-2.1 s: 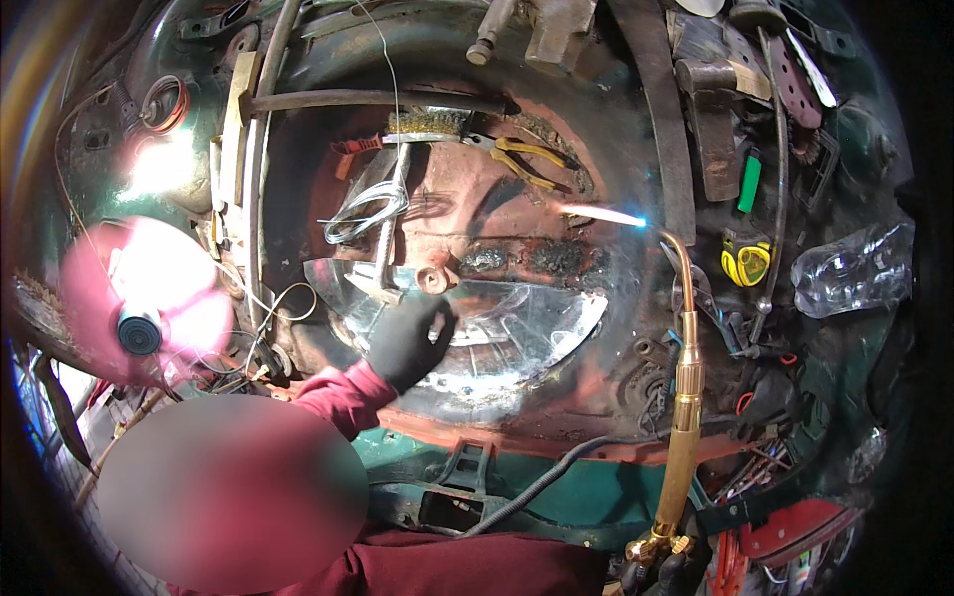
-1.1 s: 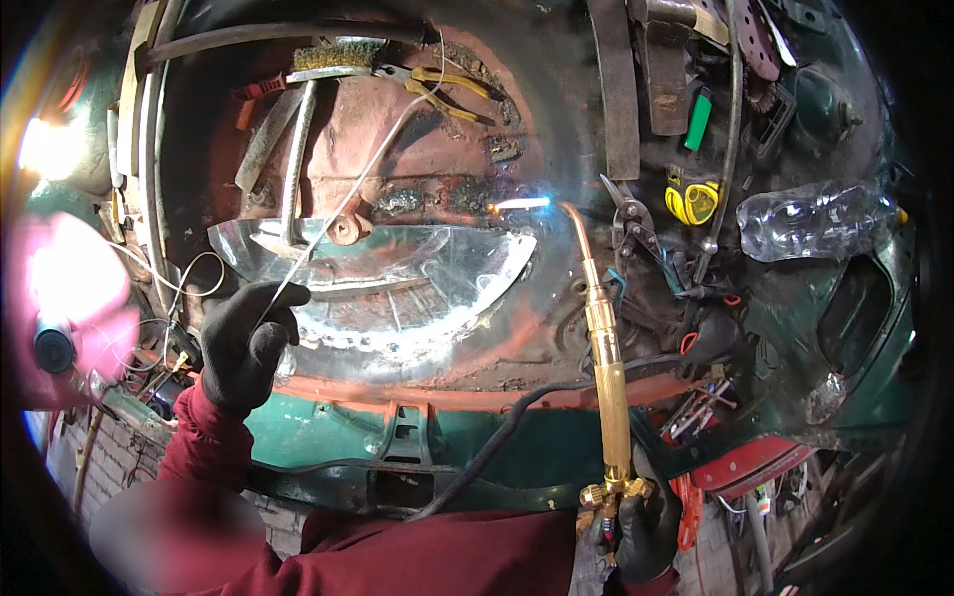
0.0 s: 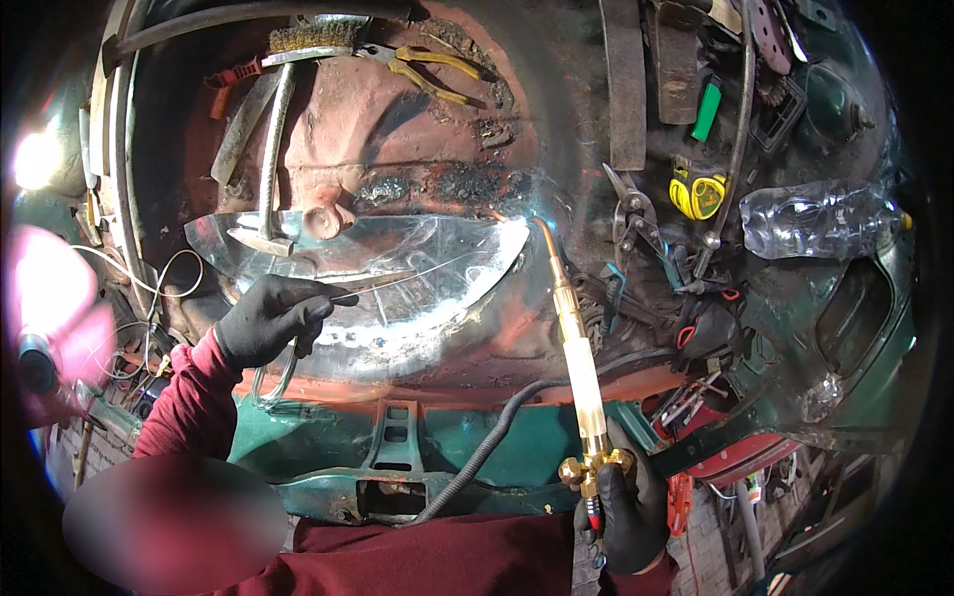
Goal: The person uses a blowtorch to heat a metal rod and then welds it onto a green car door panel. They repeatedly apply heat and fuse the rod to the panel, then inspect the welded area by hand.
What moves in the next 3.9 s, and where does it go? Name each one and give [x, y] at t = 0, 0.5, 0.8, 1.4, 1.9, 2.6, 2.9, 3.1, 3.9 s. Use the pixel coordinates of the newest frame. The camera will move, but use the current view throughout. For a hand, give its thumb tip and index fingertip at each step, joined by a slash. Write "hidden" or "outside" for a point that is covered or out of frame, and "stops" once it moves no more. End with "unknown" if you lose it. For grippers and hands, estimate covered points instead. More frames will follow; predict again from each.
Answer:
coiled silver filler wire: [343, 297] [347, 293] [347, 295] [348, 295] [349, 294] [347, 293] [347, 293] [346, 293] [331, 274]
left hand: [328, 306]/[349, 300] [334, 302]/[354, 298] [333, 303]/[354, 300] [335, 303]/[355, 301] [335, 303]/[355, 300] [335, 303]/[355, 300] [335, 302]/[354, 300] [331, 301]/[352, 301] [316, 277]/[335, 282]
right hand: [610, 465]/[603, 432] [602, 451]/[594, 429] [603, 447]/[596, 420] [605, 449]/[598, 420] [604, 449]/[598, 417] [605, 446]/[596, 417] [604, 448]/[596, 415] [605, 447]/[595, 414] [630, 481]/[611, 459]

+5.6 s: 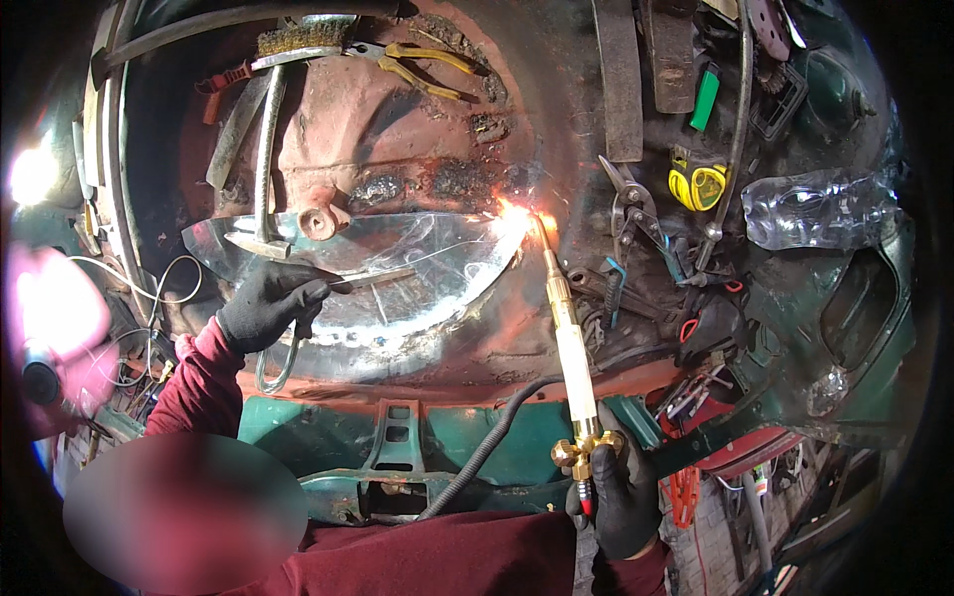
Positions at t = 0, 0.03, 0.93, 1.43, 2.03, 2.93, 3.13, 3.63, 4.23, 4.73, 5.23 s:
brass gas welding torch: [574, 355] [574, 355] [573, 349] [572, 349] [573, 350] [647, 366] [664, 367] [679, 354] [676, 360] [665, 395] [648, 434]
coiled silver filler wire: [334, 282] [334, 282] [335, 276] [335, 274] [338, 274] [302, 288] [287, 268] [218, 190] [224, 115] [251, 137] [230, 178]
left hand: [324, 285]/[342, 291] [324, 285]/[342, 291] [324, 281]/[342, 285] [325, 279]/[342, 285] [327, 280]/[344, 283] [292, 299]/[305, 281] [277, 288]/[285, 260] [230, 222]/[216, 187] [250, 145]/[219, 101] [267, 174]/[223, 132] [338, 430]/[320, 368]
right hand: [605, 443]/[594, 411] [605, 443]/[594, 411] [604, 438]/[593, 406] [602, 438]/[593, 404] [605, 438]/[591, 404] [668, 537]/[628, 477] [666, 542]/[628, 477] [659, 527]/[624, 466] [621, 532]/[620, 463] [592, 549]/[611, 495] [558, 556]/[584, 518]

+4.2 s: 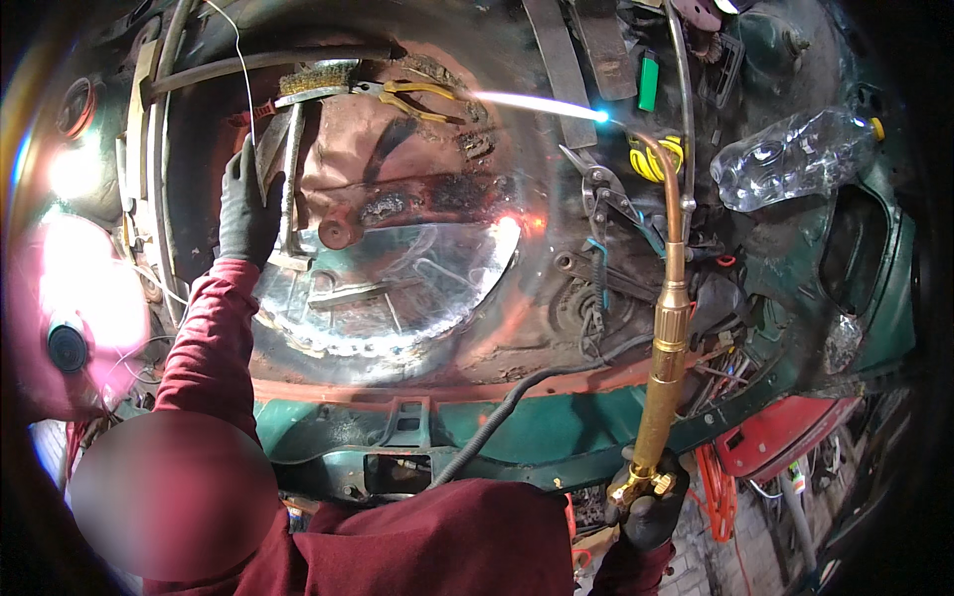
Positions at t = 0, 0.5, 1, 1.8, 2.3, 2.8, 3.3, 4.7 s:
brass gas welding torch: [671, 331] [663, 363] [651, 405] [709, 390] [721, 274] [739, 268] [738, 271] [672, 283]
coiled silver filler wire: [253, 146] [276, 166] [260, 197] [260, 197] [260, 197] [260, 197] [260, 197] [272, 175]
left hand: [275, 174]/[247, 137] [290, 200]/[251, 164] [346, 403]/[332, 342] [308, 441]/[295, 412] [306, 455]/[279, 430] [287, 488]/[267, 450] [287, 496]/[266, 457] [299, 231]/[264, 186]
right hand: [636, 512]/[632, 447] [609, 536]/[626, 481] [577, 553]/[602, 510] [672, 541]/[689, 483] [720, 459]/[720, 415] [714, 446]/[714, 424] [706, 433]/[716, 413] [714, 434]/[715, 380]

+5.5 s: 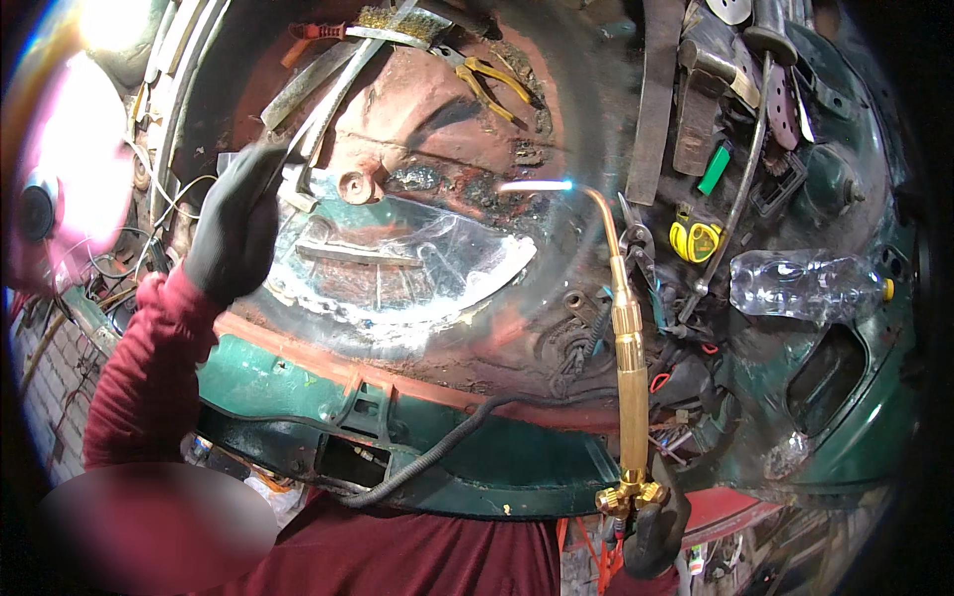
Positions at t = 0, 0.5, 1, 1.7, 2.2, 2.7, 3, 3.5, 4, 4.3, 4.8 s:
brass gas welding torch: [629, 355] [628, 344] [587, 367] [577, 361] stops
coiled silver filler wire: [291, 146] [380, 296] [395, 300] [400, 296] stops
left hand: [268, 191]/[289, 149] [345, 324]/[375, 290] [369, 312]/[395, 294] [373, 305]/[398, 291] stops
right hand: [656, 507]/[661, 458] [653, 514]/[648, 458] [612, 489]/[606, 449] [603, 462]/[599, 430] [606, 459]/[598, 430] [596, 463]/[594, 432] stops

